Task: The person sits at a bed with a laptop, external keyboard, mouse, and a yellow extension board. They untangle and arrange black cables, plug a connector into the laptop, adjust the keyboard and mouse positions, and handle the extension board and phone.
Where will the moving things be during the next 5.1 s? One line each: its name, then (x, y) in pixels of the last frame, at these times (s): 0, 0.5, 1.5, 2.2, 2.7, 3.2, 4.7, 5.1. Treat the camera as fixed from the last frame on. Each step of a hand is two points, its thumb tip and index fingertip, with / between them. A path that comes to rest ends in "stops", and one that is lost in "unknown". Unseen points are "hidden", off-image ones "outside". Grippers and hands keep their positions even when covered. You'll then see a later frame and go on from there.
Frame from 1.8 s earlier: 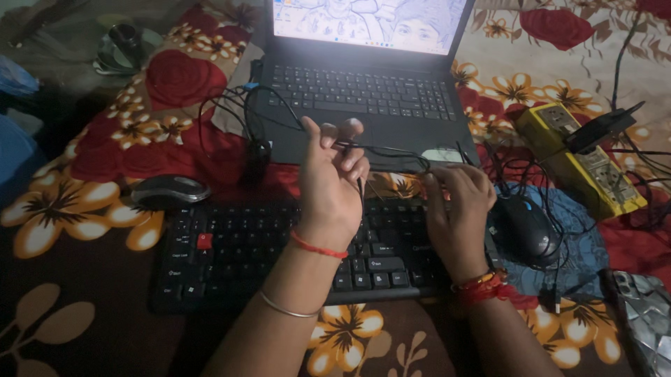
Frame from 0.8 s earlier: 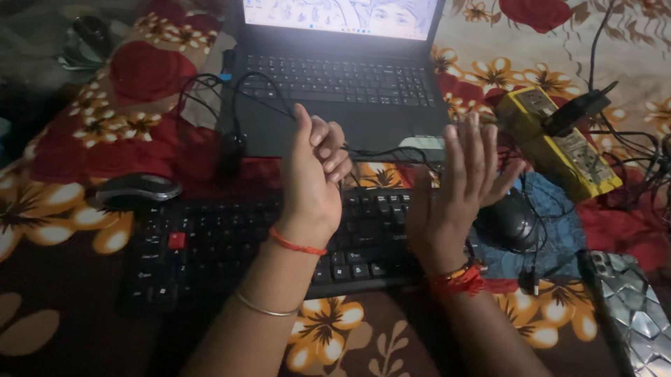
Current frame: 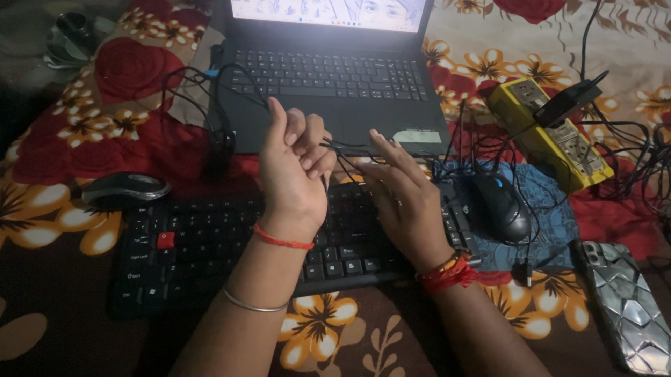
thin black cable: (335, 148) (334, 152) (354, 151) (352, 147) (354, 159) (337, 141) (355, 136) (364, 138)
left hand: (264, 98)/(290, 142) (272, 97)/(293, 139) (347, 125)/(366, 155) (345, 119)/(368, 137) (342, 120)/(367, 140) (315, 103)/(321, 103) (343, 112)/(349, 115) (364, 128)/(367, 124)
right hand: (368, 179)/(363, 163) (369, 181)/(369, 169) (413, 165)/(410, 153) (393, 166)/(389, 144) (376, 171)/(383, 161) (392, 167)/(389, 157) (410, 154)/(412, 149) (415, 154)/(414, 152)

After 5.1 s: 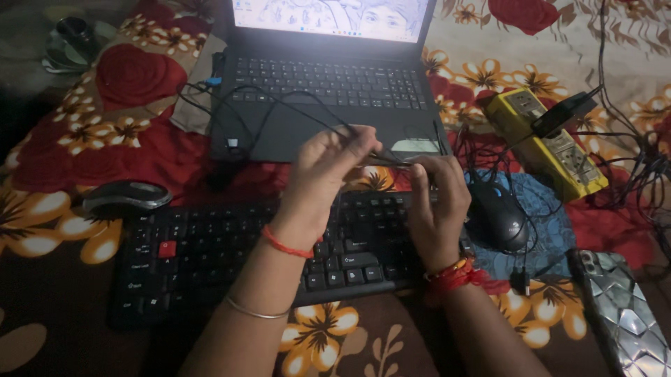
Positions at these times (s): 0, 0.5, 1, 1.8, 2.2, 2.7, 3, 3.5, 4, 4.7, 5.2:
thin black cable: (367, 150) (365, 141) (340, 131) (356, 133) (366, 139) (360, 149) (357, 149) (350, 144) (342, 138) (333, 145) (363, 166)
left hand: (367, 140)/(370, 136) (358, 135)/(366, 124) (308, 113)/(324, 105) (372, 136)/(381, 118) (377, 145)/(383, 137) (354, 127)/(363, 131) (341, 123)/(348, 120) (315, 114)/(318, 115) (291, 102)/(297, 106) (280, 107)/(282, 104) (359, 144)/(374, 138)
right hand: (417, 166)/(416, 164) (398, 171)/(402, 151) (395, 172)/(398, 159) (400, 175)/(396, 161) (396, 172)/(397, 162) (383, 181)/(392, 171) (386, 180)/(402, 172) (421, 165)/(435, 169) (475, 146)/(469, 148) (459, 147)/(448, 150) (491, 147)/(468, 155)

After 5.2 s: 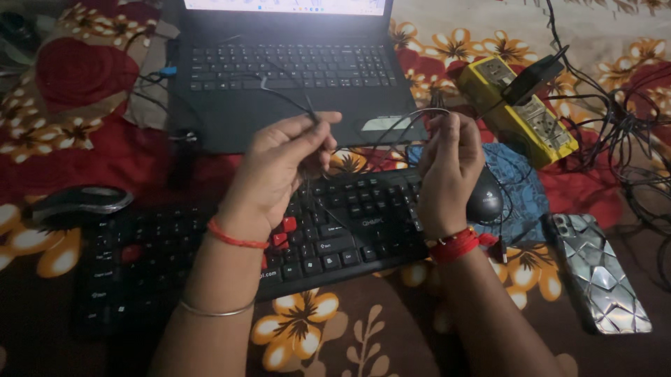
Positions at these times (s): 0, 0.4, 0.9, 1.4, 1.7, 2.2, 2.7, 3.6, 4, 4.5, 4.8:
thin black cable: (327, 150) (319, 146) (319, 143) (316, 153) (329, 150) (338, 152) (340, 154) (317, 121) (318, 124) (313, 129) (311, 129)
left hand: (319, 126)/(335, 119) (313, 123)/(328, 119) (282, 102)/(302, 101) (289, 97)/(295, 122) (337, 133)/(341, 137) (343, 130)/(355, 160) (354, 150)/(360, 158) (309, 112)/(323, 115) (317, 120)/(328, 122) (314, 127)/(316, 135) (310, 122)/(311, 128)
right hand: (455, 119)/(435, 129) (446, 120)/(428, 129) (439, 124)/(423, 137) (417, 130)/(402, 142) (405, 135)/(396, 136) (378, 146)/(378, 136) (373, 148)/(376, 134) (396, 144)/(400, 132) (411, 133)/(414, 122) (467, 121)/(457, 94) (423, 138)/(418, 121)

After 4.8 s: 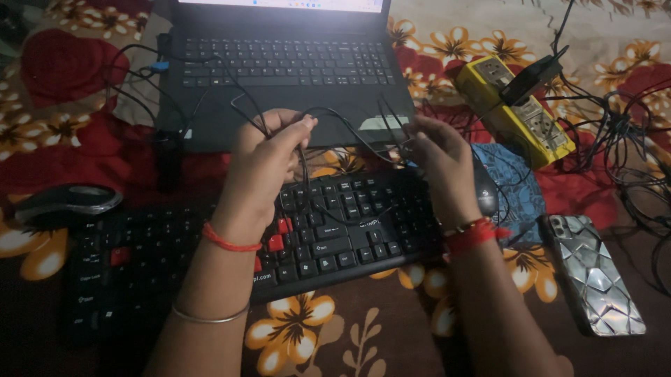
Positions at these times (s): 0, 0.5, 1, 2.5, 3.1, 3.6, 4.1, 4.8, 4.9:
thin black cable: (307, 128) (312, 133) (314, 134) (325, 132) (317, 135) (314, 133) (315, 134) (324, 137) (326, 140)
left hand: (307, 121)/(308, 128) (319, 129)/(325, 134) (322, 130)/(327, 135) (326, 148)/(336, 120) (317, 118)/(323, 135) (315, 118)/(323, 132) (315, 119)/(323, 130) (325, 123)/(332, 137) (326, 126)/(334, 140)
right hand: (422, 138)/(416, 121) (395, 142)/(401, 129) (396, 143)/(413, 114) (413, 135)/(410, 111) (401, 138)/(396, 121) (400, 141)/(391, 117) (395, 144)/(399, 111) (392, 144)/(402, 104) (381, 148)/(402, 105)

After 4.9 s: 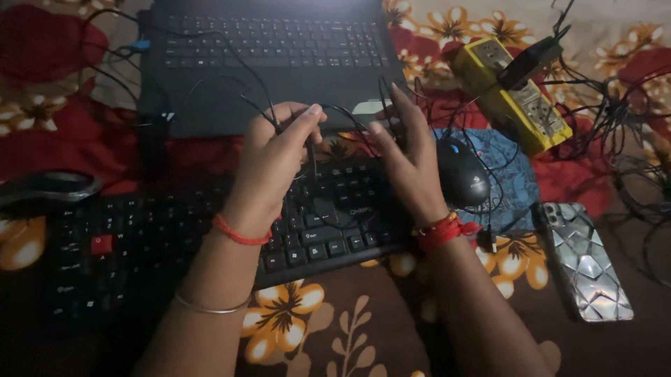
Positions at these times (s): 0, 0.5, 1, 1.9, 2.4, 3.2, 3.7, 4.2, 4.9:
thin black cable: (315, 124) (324, 128) (331, 129) (330, 133) (328, 128) (332, 120) (346, 120) (347, 120) (344, 126)
left hand: (314, 109)/(322, 123) (324, 115)/(331, 126) (325, 117)/(341, 126) (328, 122)/(343, 129) (324, 118)/(337, 125) (327, 119)/(322, 118) (337, 117)/(328, 118) (361, 137)/(361, 125) (366, 143)/(356, 124)
right hand: (372, 133)/(394, 87) (361, 142)/(379, 102) (369, 137)/(380, 112) (367, 138)/(385, 91) (383, 134)/(393, 93) (374, 131)/(382, 97) (402, 117)/(410, 89) (381, 134)/(382, 96) (379, 139)/(371, 115)

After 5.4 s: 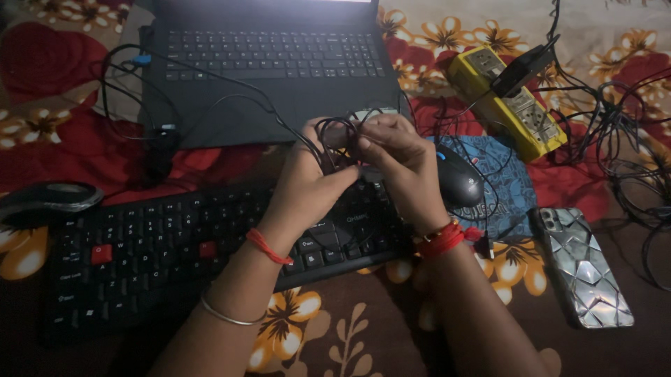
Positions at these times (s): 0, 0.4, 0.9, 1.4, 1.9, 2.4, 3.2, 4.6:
thin black cable: (335, 138) (333, 139) (320, 126) (292, 118) (297, 119) (300, 120) (313, 124) (313, 125)
black wired mouse with blue wheel: (457, 177) (457, 177) (439, 174) (447, 174) (455, 167) (463, 167) (480, 176) (480, 176)
left hand: (358, 166)/(344, 126) (362, 162)/(349, 126) (348, 148)/(335, 116) (323, 124)/(302, 89) (325, 130)/(309, 108) (325, 133)/(311, 118) (336, 143)/(326, 125) (336, 143)/(326, 123)
right hand: (364, 145)/(358, 131) (368, 146)/(368, 134) (422, 148)/(426, 118) (431, 168)/(441, 138) (454, 185)/(468, 128) (457, 190)/(460, 141) (387, 141)/(396, 104) (384, 134)/(411, 92)

